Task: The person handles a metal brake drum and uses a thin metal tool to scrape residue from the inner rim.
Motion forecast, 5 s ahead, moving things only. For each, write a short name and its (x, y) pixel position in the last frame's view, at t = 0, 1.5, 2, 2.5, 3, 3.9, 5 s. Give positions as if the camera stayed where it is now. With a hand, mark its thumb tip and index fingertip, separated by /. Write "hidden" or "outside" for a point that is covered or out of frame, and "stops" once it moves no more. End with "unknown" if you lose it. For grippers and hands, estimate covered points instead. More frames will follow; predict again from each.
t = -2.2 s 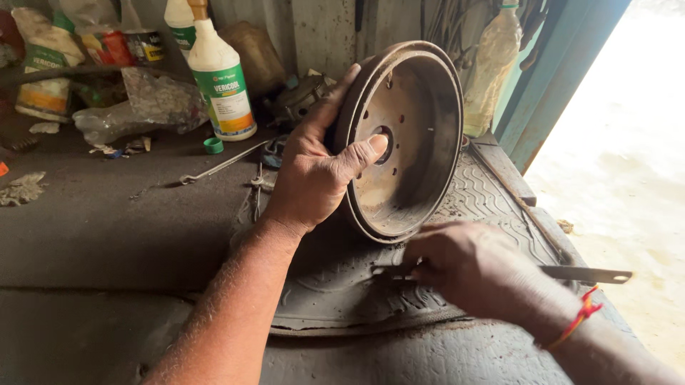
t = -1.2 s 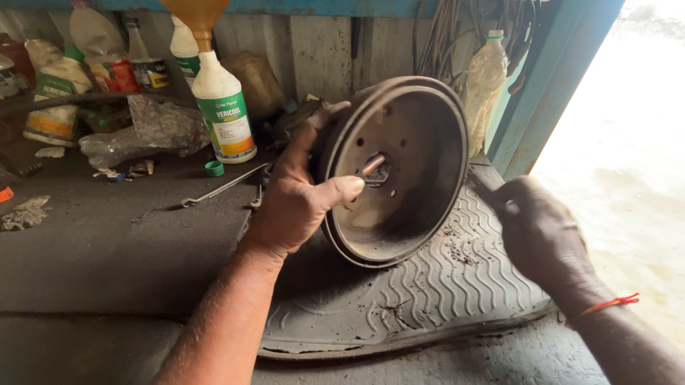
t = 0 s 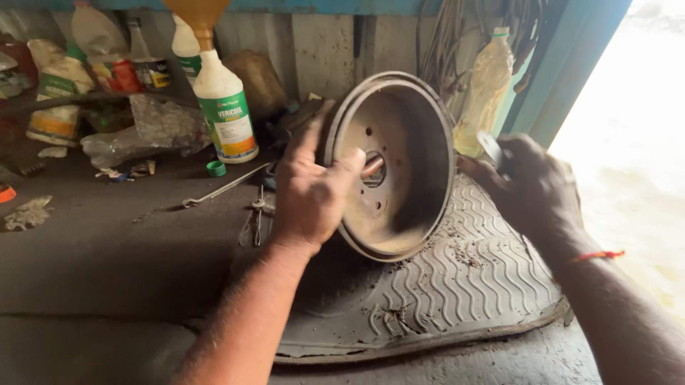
round metal brake drum: (389, 166) (407, 174) (412, 171) (409, 171) (410, 175) (409, 175) (415, 173)
long flat hacksaw blade: (496, 153) (620, 254) (601, 245) (593, 252) (587, 264) (591, 269) (593, 273)
left hand: (353, 156)/(339, 106) (365, 176)/(363, 103) (371, 176)/(363, 101) (378, 176)/(373, 103) (373, 181)/(368, 109) (370, 186)/(365, 112) (369, 185)/(369, 109)
right hand: (467, 165)/(500, 150) (501, 194)/(489, 192) (490, 201)/(469, 193) (485, 209)/(462, 205) (479, 231)/(466, 241) (461, 244)/(446, 244) (456, 253)/(445, 250)

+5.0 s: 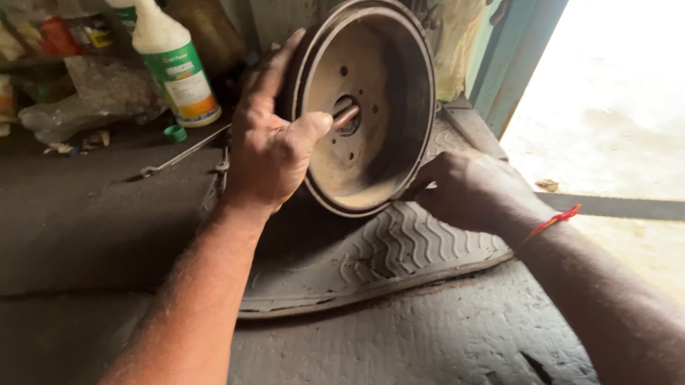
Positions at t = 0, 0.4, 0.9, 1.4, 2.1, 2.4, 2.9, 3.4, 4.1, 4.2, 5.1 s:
long flat hacksaw blade: (550, 201) (556, 202) (560, 204) (576, 196) (579, 205) (600, 193) (556, 176) (582, 186) (561, 218) (563, 206) (565, 231)
left hand: (312, 124)/(305, 36) (322, 117)/(307, 32) (324, 116)/(307, 27) (314, 116)/(302, 28) (310, 124)/(297, 39) (314, 125)/(302, 40) (314, 118)/(300, 32) (314, 117)/(299, 30) (313, 120)/(300, 31) (312, 118)/(302, 31) (317, 115)/(306, 33)
right hand: (420, 195)/(410, 193) (434, 196)/(417, 194) (413, 200)/(403, 194) (424, 189)/(422, 187) (412, 204)/(403, 196) (456, 159)/(453, 150) (427, 166)/(401, 156) (462, 164)/(453, 157) (406, 207)/(398, 202) (421, 198)/(414, 194) (388, 223)/(381, 210)

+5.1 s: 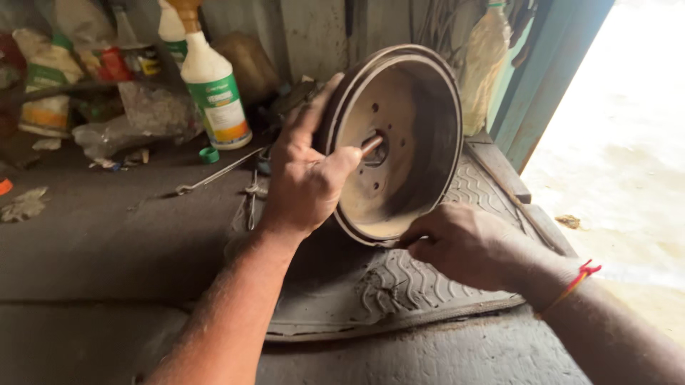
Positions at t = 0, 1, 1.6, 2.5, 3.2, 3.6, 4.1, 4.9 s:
long flat hacksaw blade: (583, 268) (566, 206) (557, 218) (593, 244) (585, 241) (569, 252) (580, 251) (561, 244)
right hand: (407, 250)/(401, 238) (439, 211)/(427, 210) (438, 221)/(425, 213) (473, 191)/(460, 178) (470, 188)/(452, 179) (451, 222)/(430, 220) (451, 218)/(428, 217) (439, 238)/(439, 241)

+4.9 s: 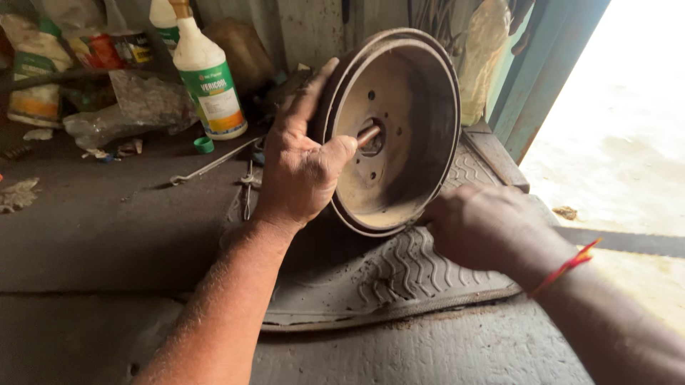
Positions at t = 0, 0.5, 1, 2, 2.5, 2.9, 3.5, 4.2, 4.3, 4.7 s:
long flat hacksaw blade: (567, 236) (558, 259) (481, 196) (455, 150) (487, 124) (526, 201) (569, 213) (552, 206) (545, 210) (532, 215)
left hand: (344, 140)/(336, 65) (339, 145)/(336, 64) (341, 143)/(334, 63) (340, 145)/(333, 68) (339, 109)/(327, 66) (371, 110)/(337, 62) (371, 110)/(343, 56) (374, 116)/(347, 61) (377, 119)/(349, 62) (371, 114)/(350, 58)
right hand: (442, 229)/(442, 233) (397, 239)/(410, 248) (447, 215)/(433, 196) (442, 162)/(467, 162) (463, 131)/(490, 111) (455, 158)/(464, 168) (449, 173)/(442, 172) (440, 168)/(425, 165) (448, 175)/(428, 179) (418, 194)/(395, 199)

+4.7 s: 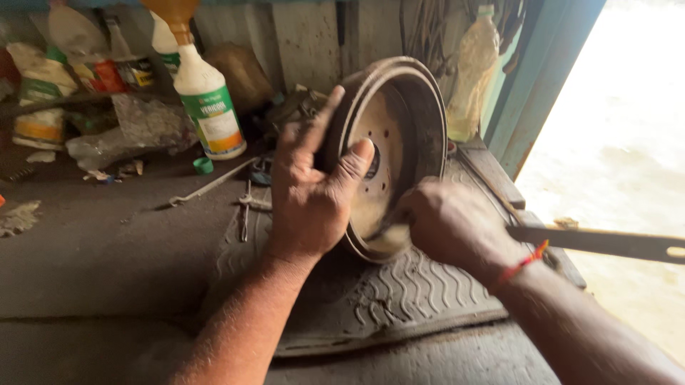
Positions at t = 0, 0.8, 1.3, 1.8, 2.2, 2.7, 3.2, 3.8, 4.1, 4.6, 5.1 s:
long flat hacksaw blade: (527, 235) (539, 221) (552, 233) (564, 258) (585, 249) (569, 247) (569, 251) (582, 268) (592, 279) (575, 259) (422, 254)
left hand: (366, 143)/(344, 91) (372, 148)/(345, 93) (369, 147)/(342, 94) (369, 144)/(343, 90) (372, 145)/(349, 89) (373, 148)/(346, 93) (372, 147)/(346, 94) (370, 156)/(345, 102) (372, 153)/(345, 104) (366, 153)/(340, 104) (365, 156)/(342, 100)
right hand: (414, 216)/(392, 220) (430, 200)/(413, 205) (421, 223)/(411, 220) (401, 243)/(396, 233) (458, 208)/(459, 208) (444, 209)/(450, 215) (437, 221)/(444, 232) (421, 255)/(419, 248) (410, 265)/(417, 256) (422, 248)/(428, 240) (395, 272)/(406, 265)

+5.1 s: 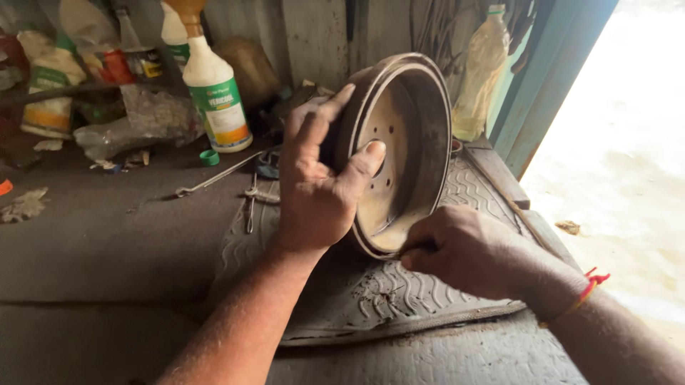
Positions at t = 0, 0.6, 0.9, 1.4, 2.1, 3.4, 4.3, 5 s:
round metal brake drum: (395, 155) (394, 154) (395, 152) (393, 154) (392, 157) (393, 155) (402, 157) (485, 160)
long flat hacksaw blade: (428, 247) (413, 231) (631, 230) (472, 196) (574, 243) (412, 252) (467, 148) (545, 142)
left hand: (375, 147)/(353, 91) (375, 145)/(350, 98) (377, 146)/(352, 95) (376, 150)/(350, 93) (376, 149)/(352, 92) (375, 146)/(352, 98) (371, 164)/(355, 101) (426, 224)/(489, 167)
right hand: (400, 265)/(411, 258) (418, 240)/(401, 232) (475, 241)/(459, 239) (459, 204)/(456, 198) (448, 199)/(454, 194) (411, 261)/(409, 255) (442, 165)/(450, 163) (491, 144)/(524, 134)

